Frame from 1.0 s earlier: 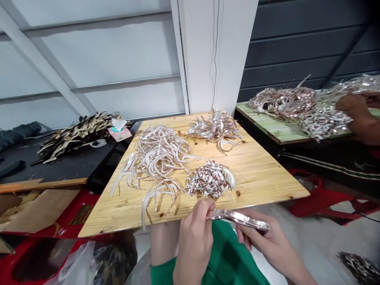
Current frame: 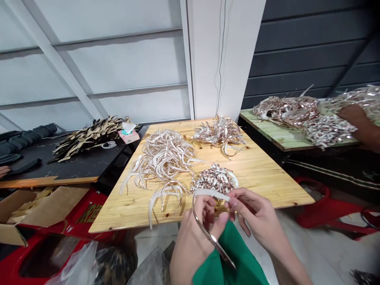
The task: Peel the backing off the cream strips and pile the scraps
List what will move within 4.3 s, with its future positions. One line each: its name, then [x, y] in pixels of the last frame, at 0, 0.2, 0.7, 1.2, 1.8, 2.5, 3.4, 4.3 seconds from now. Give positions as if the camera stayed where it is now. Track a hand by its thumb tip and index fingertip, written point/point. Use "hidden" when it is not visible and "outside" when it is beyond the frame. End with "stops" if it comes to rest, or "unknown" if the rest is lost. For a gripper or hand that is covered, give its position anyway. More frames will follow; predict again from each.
cream strip with metallic backing: [197, 214] [221, 215] [236, 234] [187, 240] [178, 231] [149, 216] [192, 213] [199, 209]
left hand: [221, 208]/[216, 211] [225, 200]/[223, 213] [224, 204]/[226, 221] [198, 200]/[208, 213] [191, 199]/[200, 209] [184, 195]/[189, 218] [182, 208]/[194, 219] [203, 217]/[202, 219]
right hand: [229, 197]/[227, 201] [225, 200]/[222, 204] [222, 211]/[222, 208] [213, 202]/[209, 202] [204, 196]/[203, 204] [196, 202]/[195, 213] [201, 210]/[204, 223] [210, 201]/[209, 212]

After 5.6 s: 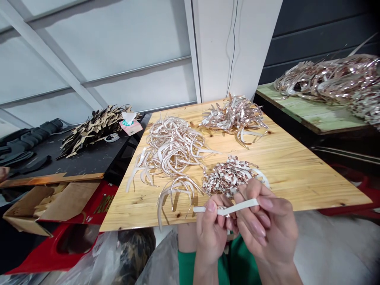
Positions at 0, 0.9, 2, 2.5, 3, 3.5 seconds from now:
cream strip with metallic backing: [224, 211] [230, 206] [226, 197] [200, 211] [193, 226] [191, 212]
left hand: [210, 199]/[221, 228] [215, 192]/[216, 212] [187, 191]/[189, 200] [176, 217]/[199, 220] [206, 201]/[216, 214] [197, 199]/[213, 219]
right hand: [257, 192]/[262, 214] [283, 184]/[280, 197] unknown

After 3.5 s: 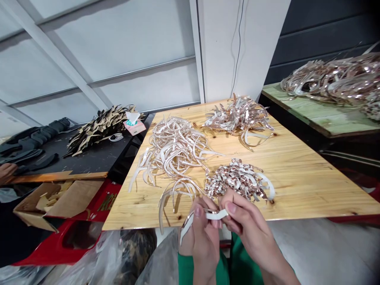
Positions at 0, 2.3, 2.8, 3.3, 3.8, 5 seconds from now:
cream strip with metallic backing: [193, 217] [197, 223] [199, 228] [187, 237] [168, 250] [184, 192]
right hand: [225, 200]/[228, 223] [237, 196]/[239, 222] [262, 187]/[268, 215] [233, 213]/[227, 212] [207, 233]/[210, 237] [255, 187]/[256, 194]

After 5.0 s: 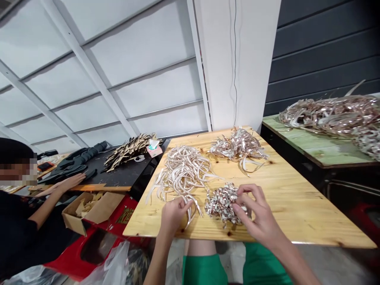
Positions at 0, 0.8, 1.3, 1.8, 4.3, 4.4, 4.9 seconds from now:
pile of metallic backing scraps: [226, 203] [227, 218] [228, 218] [274, 212] [239, 175] stops
cream strip with metallic backing: hidden hidden hidden hidden [252, 155] [226, 161] [219, 175]
left hand: [190, 200]/[182, 211] [205, 198]/[212, 198] [208, 194]/[215, 198] [232, 193]/[246, 196] [232, 169]/[237, 172] [236, 166]/[236, 166] [226, 156]/[237, 165]
right hand: [236, 204]/[238, 210] [234, 236]/[223, 207] unknown

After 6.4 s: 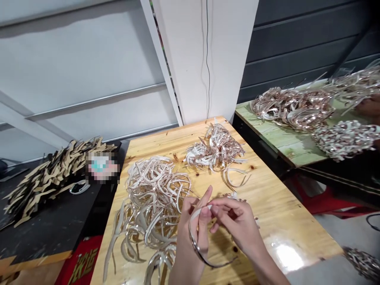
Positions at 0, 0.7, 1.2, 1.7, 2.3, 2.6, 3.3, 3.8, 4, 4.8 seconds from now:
cream strip with metallic backing: [193, 241] [174, 261] [154, 278] [166, 281] [172, 279] [171, 276] [186, 284] [205, 247] [210, 245] [215, 254]
left hand: [204, 207]/[208, 191] [190, 228]/[194, 205] [177, 232]/[187, 210] [186, 241]/[195, 214] [198, 235]/[206, 213] [195, 231]/[197, 209] [200, 239]/[202, 213] [207, 247]/[204, 255] [207, 247]/[211, 266] [197, 243]/[210, 261]
right hand: [207, 213]/[207, 212] [195, 228]/[192, 230] [185, 228]/[186, 224] [190, 231]/[190, 238] [205, 233]/[208, 243] [209, 233]/[208, 239] [206, 232]/[204, 241] [210, 251]/[212, 266] [213, 256]/[217, 274] [229, 248]/[231, 259]

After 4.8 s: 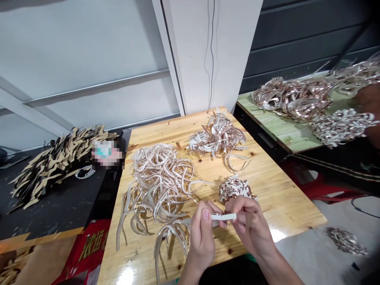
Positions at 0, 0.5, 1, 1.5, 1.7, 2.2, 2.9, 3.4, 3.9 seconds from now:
cream strip with metallic backing: [221, 217] [218, 217] [224, 214] [225, 209] [225, 209] [227, 212] [226, 217] [226, 215] [215, 217]
left hand: [205, 209]/[216, 224] [210, 216]/[219, 220] [218, 206]/[226, 222] [214, 200]/[225, 213] [214, 198]/[223, 211] unknown
right hand: [233, 212]/[235, 221] [222, 211]/[226, 224] [228, 211]/[230, 225] [239, 199]/[239, 216] [244, 196]/[245, 216] [239, 203]/[228, 210] [252, 193]/[251, 213] [261, 190]/[263, 211] [236, 205]/[238, 211]

